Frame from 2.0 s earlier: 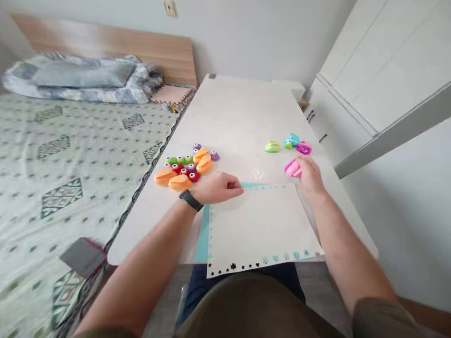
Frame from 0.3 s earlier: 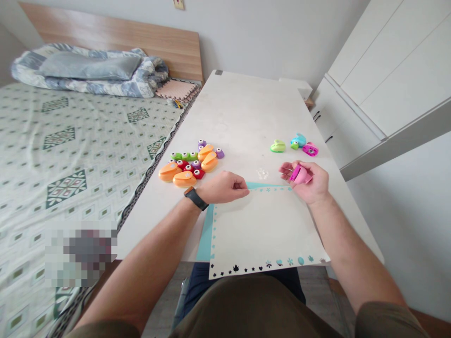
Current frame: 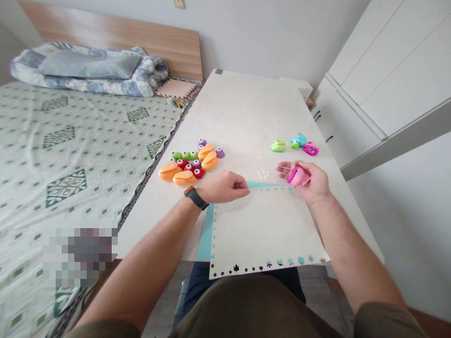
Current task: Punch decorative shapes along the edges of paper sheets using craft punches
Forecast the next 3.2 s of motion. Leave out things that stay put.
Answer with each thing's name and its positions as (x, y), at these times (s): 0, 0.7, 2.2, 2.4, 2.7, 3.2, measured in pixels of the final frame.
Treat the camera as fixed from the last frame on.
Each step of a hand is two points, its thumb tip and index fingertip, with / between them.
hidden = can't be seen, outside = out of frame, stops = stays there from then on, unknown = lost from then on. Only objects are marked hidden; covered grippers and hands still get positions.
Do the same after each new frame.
pink lever craft punch: (298, 176) (289, 180) (221, 163) (221, 163) (221, 160) (221, 160)
white paper sheet with punched edges: (264, 229) (262, 230) (253, 239) (252, 239) (255, 239) (262, 235)
right hand: (300, 162)/(296, 169) (290, 165)/(286, 172) (215, 150)/(224, 161) (218, 153)/(226, 158) (236, 143)/(238, 146) (278, 145)/(280, 139)

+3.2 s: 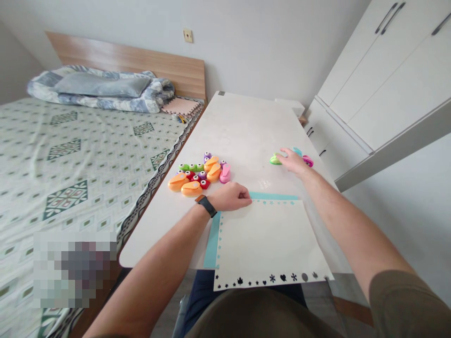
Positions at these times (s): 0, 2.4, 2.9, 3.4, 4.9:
light green lever craft punch: (276, 160) hidden (299, 189) stops
white paper sheet with punched edges: (266, 240) (268, 230) stops

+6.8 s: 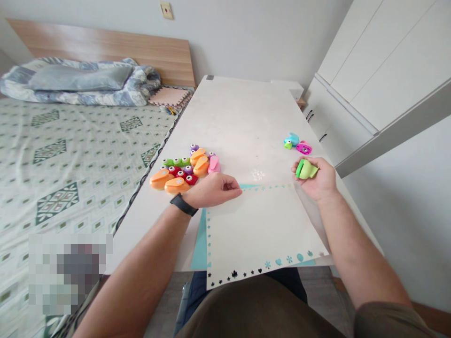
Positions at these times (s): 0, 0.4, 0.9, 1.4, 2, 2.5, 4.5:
light green lever craft punch: (306, 170) (307, 172) (302, 172) (278, 169) (267, 167) (269, 169) hidden
right hand: (309, 159)/(303, 160) (311, 162)/(302, 162) (306, 158)/(298, 163) (276, 150)/(275, 162) (265, 152)/(266, 163) (268, 153)/(268, 163) unknown

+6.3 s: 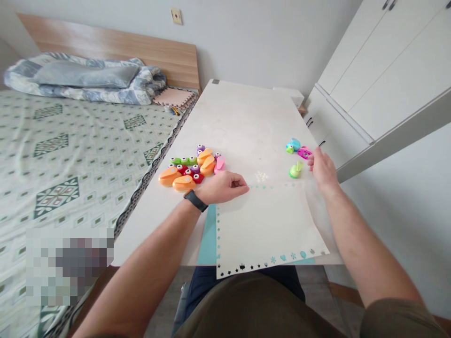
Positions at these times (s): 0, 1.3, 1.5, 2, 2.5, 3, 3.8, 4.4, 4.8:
light green lever craft punch: (296, 170) (296, 170) (296, 170) (296, 170) (296, 170) (296, 170) (280, 160) (230, 160) (227, 163)
white paper sheet with punched edges: (265, 225) (280, 215) (285, 236) (272, 241) (271, 240) (271, 240) (270, 244) (266, 248) (265, 249)
left hand: (248, 190)/(244, 193) (250, 173)/(254, 193) (259, 188)/(254, 195) (255, 185)/(243, 192) (254, 182)/(247, 186) (253, 178)/(247, 184) (254, 182)/(249, 187) (252, 185)/(246, 190) (251, 185)/(246, 190)
right hand: (315, 151)/(305, 162) (300, 164)/(302, 167) (285, 169)/(285, 172) (267, 181)/(265, 183) (268, 182)/(266, 185) (293, 161)/(291, 159) (281, 159)/(283, 156) (229, 161)/(232, 157) (226, 167)/(232, 157)

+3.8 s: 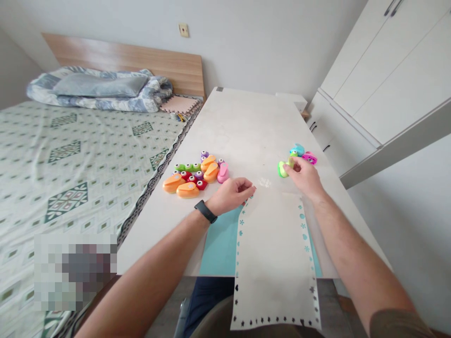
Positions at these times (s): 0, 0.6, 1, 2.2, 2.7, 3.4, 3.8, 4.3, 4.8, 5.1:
light green lever craft punch: (284, 168) (234, 167) (231, 170) (235, 171) stops
small green button punch: (293, 153) (293, 153) (293, 153) (293, 153) (293, 153) (287, 153) (268, 173) (272, 176) (267, 183) (266, 182)
right hand: (285, 166)/(287, 162) (233, 168)/(236, 163) (230, 174)/(235, 163) (306, 158)/(313, 151) (301, 155)/(303, 151) (288, 153)/(292, 152) (273, 174)/(273, 169) (278, 175)/(276, 170) (267, 188)/(266, 179) (266, 189)/(265, 179)

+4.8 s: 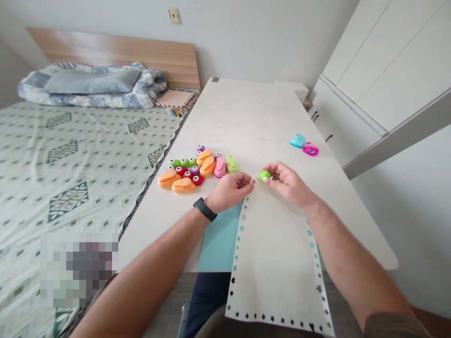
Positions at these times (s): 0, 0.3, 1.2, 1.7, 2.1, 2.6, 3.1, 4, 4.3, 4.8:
small green button punch: (265, 176) (264, 175) (261, 182) stops
left hand: (257, 186)/(253, 187) (257, 187)/(253, 189) (257, 185)/(253, 187) (256, 185)/(253, 187) (257, 183)/(253, 187) (258, 192)/(254, 183) (254, 187)/(254, 181) (254, 187)/(255, 183) (254, 189)/(255, 183) (260, 196)/(255, 182)
right hand: (266, 181)/(264, 171) (265, 181)/(263, 171) (261, 188)/(257, 178) (259, 188)/(258, 178) (259, 188)/(259, 181) (259, 188)/(266, 184) (258, 188)/(264, 186) (258, 188)/(270, 187) stops

